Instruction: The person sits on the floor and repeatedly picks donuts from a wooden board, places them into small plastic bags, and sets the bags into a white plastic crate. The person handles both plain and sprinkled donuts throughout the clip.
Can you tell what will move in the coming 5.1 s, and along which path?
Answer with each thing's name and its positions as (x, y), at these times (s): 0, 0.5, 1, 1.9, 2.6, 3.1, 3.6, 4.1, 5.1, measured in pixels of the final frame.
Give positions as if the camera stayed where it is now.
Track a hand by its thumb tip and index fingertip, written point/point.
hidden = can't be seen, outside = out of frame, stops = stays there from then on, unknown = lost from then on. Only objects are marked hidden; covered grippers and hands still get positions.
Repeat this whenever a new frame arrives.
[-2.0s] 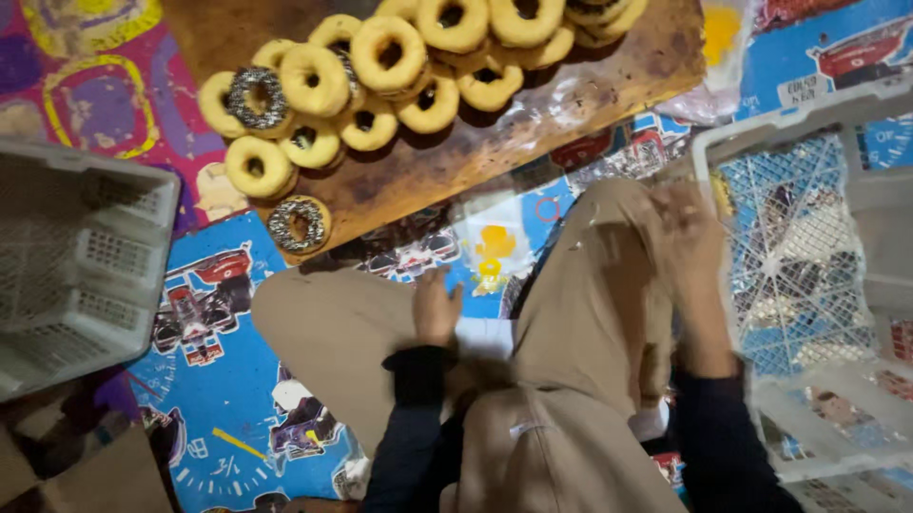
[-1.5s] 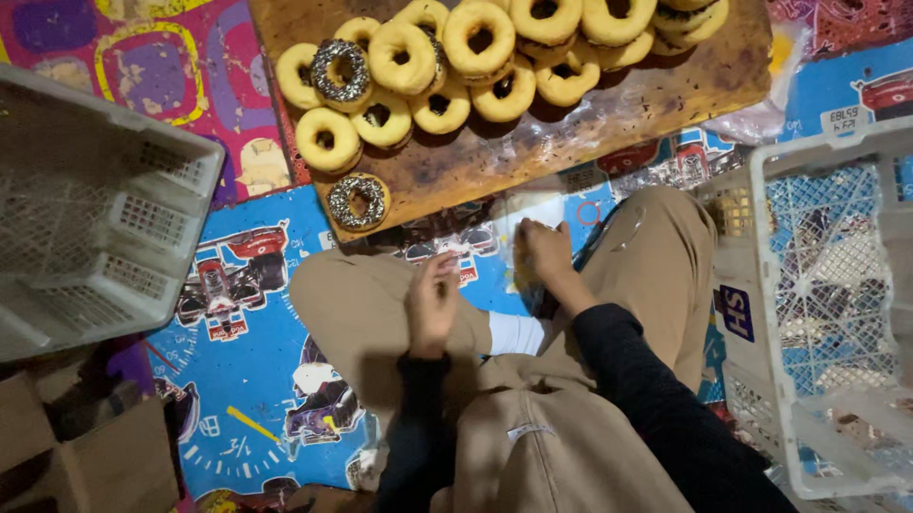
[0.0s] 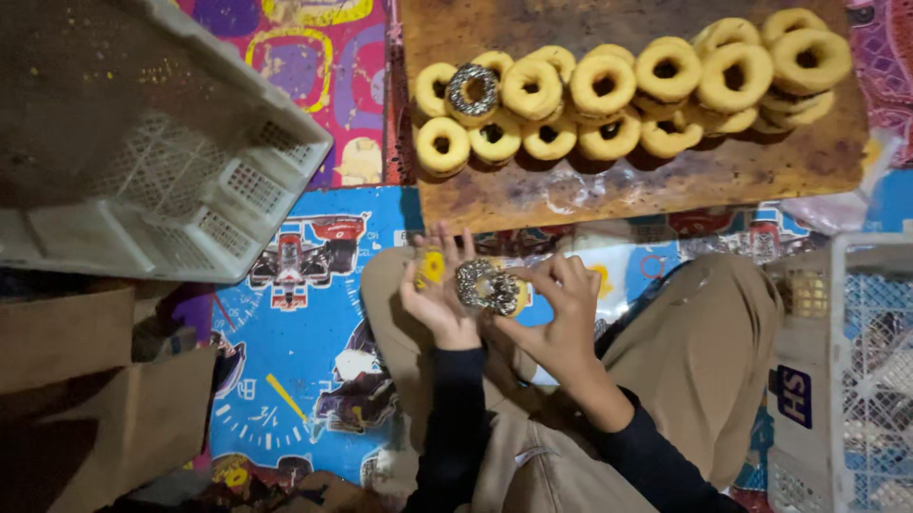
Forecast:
chocolate sprinkled donut: (488, 288) (506, 282) (575, 375) (528, 316) (470, 312) (511, 254) (526, 254) stops
chocolate sprinkled donut: (810, 60) (810, 60) (810, 60) (810, 60) (810, 60) (810, 60) (810, 60) (810, 60) (696, 257)
clear bag with yellow logo: (435, 266) (505, 277) (574, 373) (524, 308) (470, 312) (511, 254) (526, 254) stops
clear bag with yellow logo: hidden hidden hidden hidden hidden hidden (598, 257) (602, 266) (552, 184)
left hand: (409, 263)/(418, 236) (478, 262)/(487, 240) (561, 347)/(563, 352) (484, 301)/(479, 276) (460, 313)/(449, 316) (507, 258)/(491, 249) (607, 258)/(609, 257) (562, 241)/(576, 227) (507, 161)/(537, 156)
right hand: (497, 319)/(512, 272) (536, 319)/(524, 306) (579, 355)/(564, 327) (524, 320)/(559, 240) (499, 319)/(502, 335) (581, 252)/(583, 248) (580, 289)/(586, 268) (596, 327)/(605, 274) (673, 275)/(829, 188)

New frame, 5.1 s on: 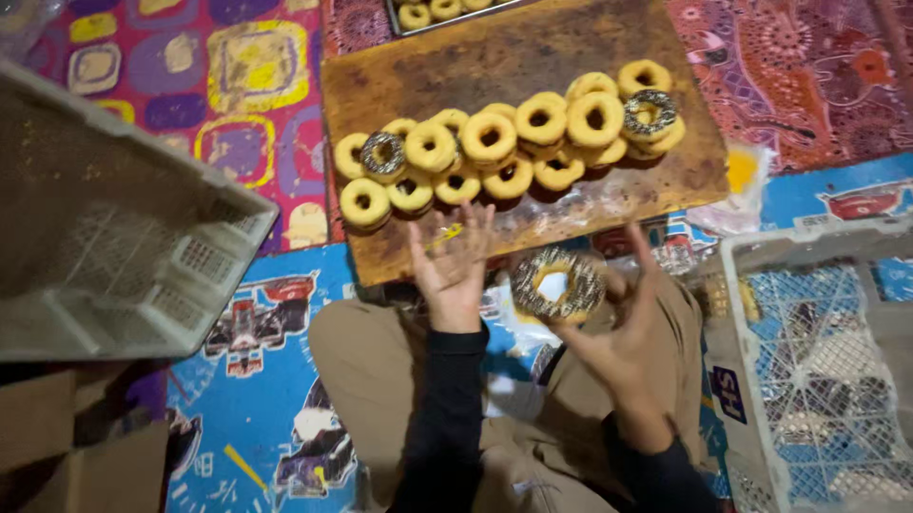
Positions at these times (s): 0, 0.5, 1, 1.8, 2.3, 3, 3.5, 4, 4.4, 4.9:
chocolate sprinkled donut: (556, 285) (510, 295) (524, 303) (469, 321) (505, 392) (478, 391) (470, 341) (427, 348) (409, 353) (476, 305)
clear bag with yellow logo: (451, 239) (441, 269) (444, 297) (447, 306) (502, 384) (478, 382) (466, 332) (427, 343) (409, 353) (476, 306)
left hand: (407, 226)/(433, 218) (415, 269)/(441, 243) (418, 293)/(447, 270) (435, 317)/(467, 277) (472, 327)/(479, 309) (461, 380)/(479, 362) (444, 371)/(391, 324) (389, 328)/(394, 327) (396, 363)/(388, 365) (479, 306)/(474, 293)
right hand: (542, 304)/(632, 215) (511, 312)/(569, 254) (510, 318)/(588, 251) (496, 347)/(536, 281) (511, 369)/(511, 354) (583, 327)/(574, 311) (451, 363)/(472, 287) (451, 310)/(449, 317) (478, 341)/(478, 341) (536, 298)/(541, 296)

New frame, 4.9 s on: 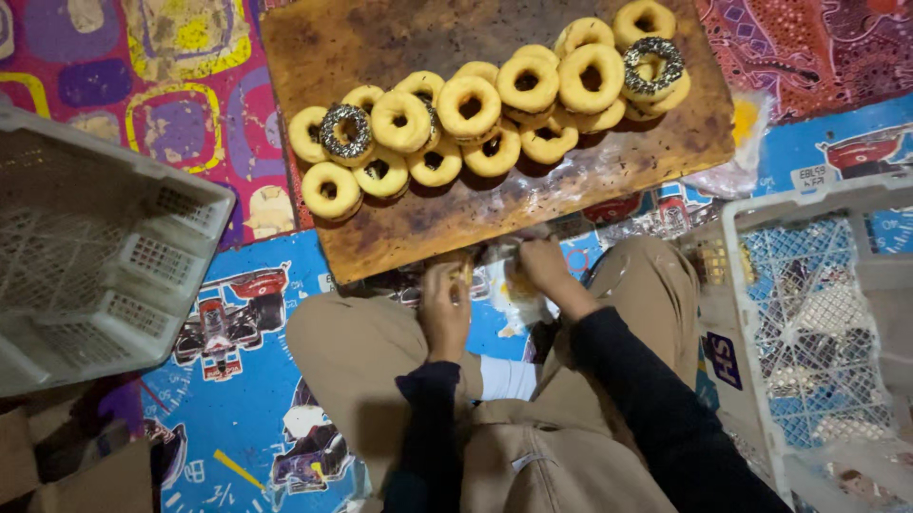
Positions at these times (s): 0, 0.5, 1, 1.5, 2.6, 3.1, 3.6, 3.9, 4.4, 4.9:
chocolate sprinkled donut: (591, 78) (591, 78) (581, 72) (543, 270) (444, 306) (520, 424) (484, 392) (438, 328) (446, 376) (376, 352)
clear bag with yellow logo: hidden (570, 252) (431, 256) (425, 246) (440, 299) (518, 421) (486, 387) (434, 329) (445, 369) (376, 352)
left hand: (463, 281)/(456, 268) (549, 289)/(543, 270) (394, 256)/(411, 245) (391, 241)/(420, 226) (416, 286)/(434, 244) (510, 368)/(514, 374) (465, 378)/(474, 355) (423, 360)/(391, 312) (408, 327)/(418, 330) (360, 359)/(353, 365)
right hand: (521, 263)/(526, 260) (537, 311)/(547, 259) (554, 102)/(599, 58) (557, 277)/(586, 208) (514, 345)/(524, 341) (505, 373)/(507, 346) (573, 302)/(579, 288) (494, 352)/(488, 287) (460, 312)/(449, 314) (417, 349)/(422, 358)

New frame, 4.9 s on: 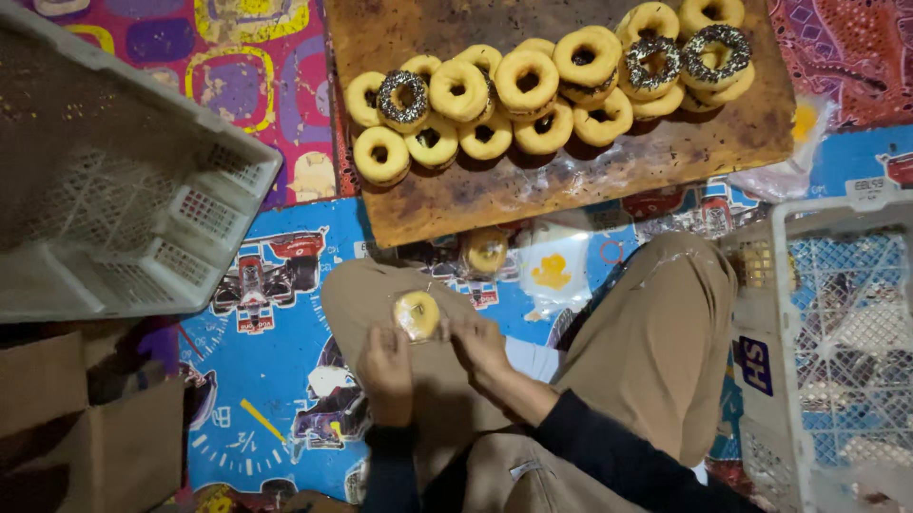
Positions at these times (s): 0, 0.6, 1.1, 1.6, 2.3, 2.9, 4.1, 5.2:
chocolate sprinkled donut: (485, 254) (508, 251) outside (853, 240) (869, 255) stops
chocolate sprinkled donut: hidden hidden (897, 254) (845, 255) stops
chocolate sprinkled donut: (417, 315) (478, 257) (868, 262) (823, 260) stops
chocolate sprinkled donut: (715, 56) (715, 56) (715, 56) (715, 56) (715, 56) (715, 56) (565, 261) (571, 285)
clear bag with yellow logo: (485, 254) (508, 251) outside (853, 240) (869, 255) stops
clear bag with yellow logo: hidden hidden (897, 254) (845, 255) stops
clear bag with yellow logo: (417, 315) (478, 257) (868, 262) (823, 260) stops
clear bag with yellow logo: hidden hidden hidden hidden (568, 249) (515, 210) (509, 226) (566, 282)
left hand: (401, 319)/(393, 325) (486, 251)/(475, 258) (582, 288)/(594, 270) (470, 287)/(487, 281) (562, 260)/(558, 250) (491, 194)/(507, 187) (476, 220)/(495, 193) (581, 346)/(584, 332)
right hand: (452, 320)/(456, 329) (497, 257)/(525, 251) (840, 262)/(903, 254) (856, 222)/(886, 226) (573, 278)/(572, 276) (662, 192)/(681, 177) (583, 296)/(607, 264) (613, 337)/(608, 320)

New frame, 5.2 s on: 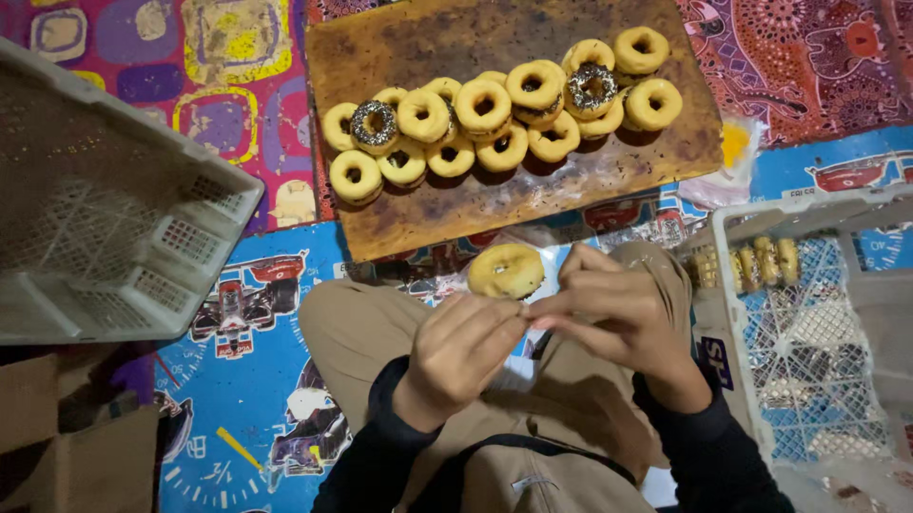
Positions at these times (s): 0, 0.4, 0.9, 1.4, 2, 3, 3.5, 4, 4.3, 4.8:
chocolate sprinkled donut: (505, 272) (477, 314) (396, 299) (400, 307) (449, 280) hidden hidden hidden hidden (471, 270)
chocolate sprinkled donut: (591, 88) (591, 88) (591, 88) (591, 88) (591, 88) (591, 88) (545, 244) (491, 252) (558, 327) (504, 332)
clear bag with yellow logo: (505, 274) (477, 312) (399, 301) (400, 302) (449, 280) hidden hidden hidden hidden (471, 270)
clear bag with yellow logo: hidden hidden hidden hidden (518, 290) (456, 207) (469, 219) (484, 251) (558, 324) (504, 329)
left hand: (520, 331)/(521, 316) (467, 325)/(464, 312) (382, 310)/(382, 309) (370, 278)/(368, 277) (431, 287)/(425, 290) (429, 205)/(441, 197) (431, 209)/(456, 188) (469, 250)/(447, 229) (526, 306)/(519, 291) (486, 321)/(488, 314)
right hand: (550, 322)/(544, 306) (591, 278)/(594, 252) (443, 301)/(443, 302) (409, 270)/(412, 278) (524, 275)/(531, 270) (578, 146)/(623, 114) (555, 259)/(579, 223) (503, 268)/(506, 254) (569, 295)/(562, 275) (597, 285)/(601, 266)

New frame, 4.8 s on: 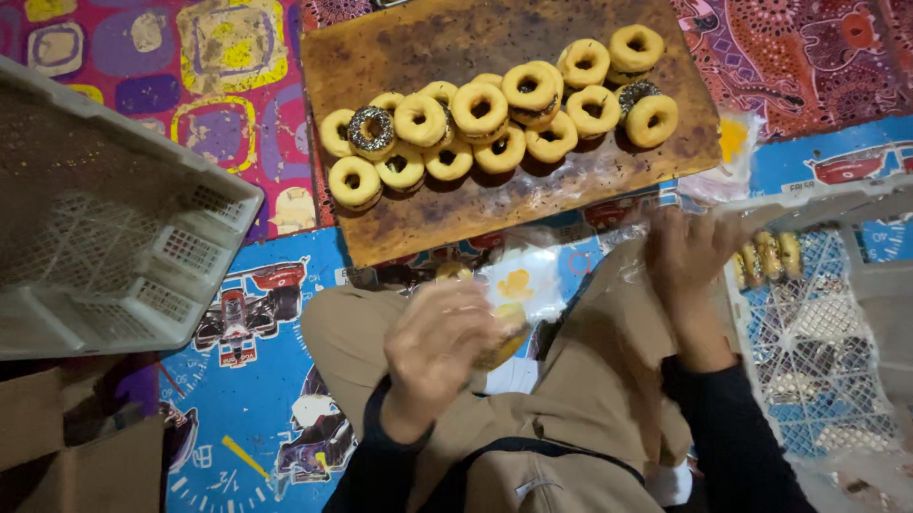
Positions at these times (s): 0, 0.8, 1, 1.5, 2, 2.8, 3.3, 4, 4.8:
chocolate sprinkled donut: (502, 336) (444, 290) (461, 282) stops
chocolate sprinkled donut: (652, 121) (652, 121) (652, 121) (652, 121) (652, 121) (652, 121) (621, 225) (527, 244) (534, 292)
clear bag with yellow logo: (502, 333) (442, 291) (461, 282) stops
clear bag with yellow logo: hidden (520, 285) (517, 291) (565, 256) (573, 284) (531, 259) (483, 238) (517, 247) (534, 294)
left hand: (484, 325)/(486, 318) (421, 302)/(417, 302) (449, 282)/(443, 276) (592, 293)/(595, 275) (583, 292)/(576, 272) (514, 233)/(522, 226) (455, 223)/(478, 220) (490, 262)/(454, 248) (538, 313)/(541, 293)
right hand: (596, 286)/(600, 267) (511, 301)/(524, 272) (524, 277)/(541, 268) (572, 300)/(566, 281) (585, 323)/(582, 309) (583, 262)/(586, 241) (622, 241)/(655, 209) (530, 270)/(532, 257) (552, 321)/(546, 311)

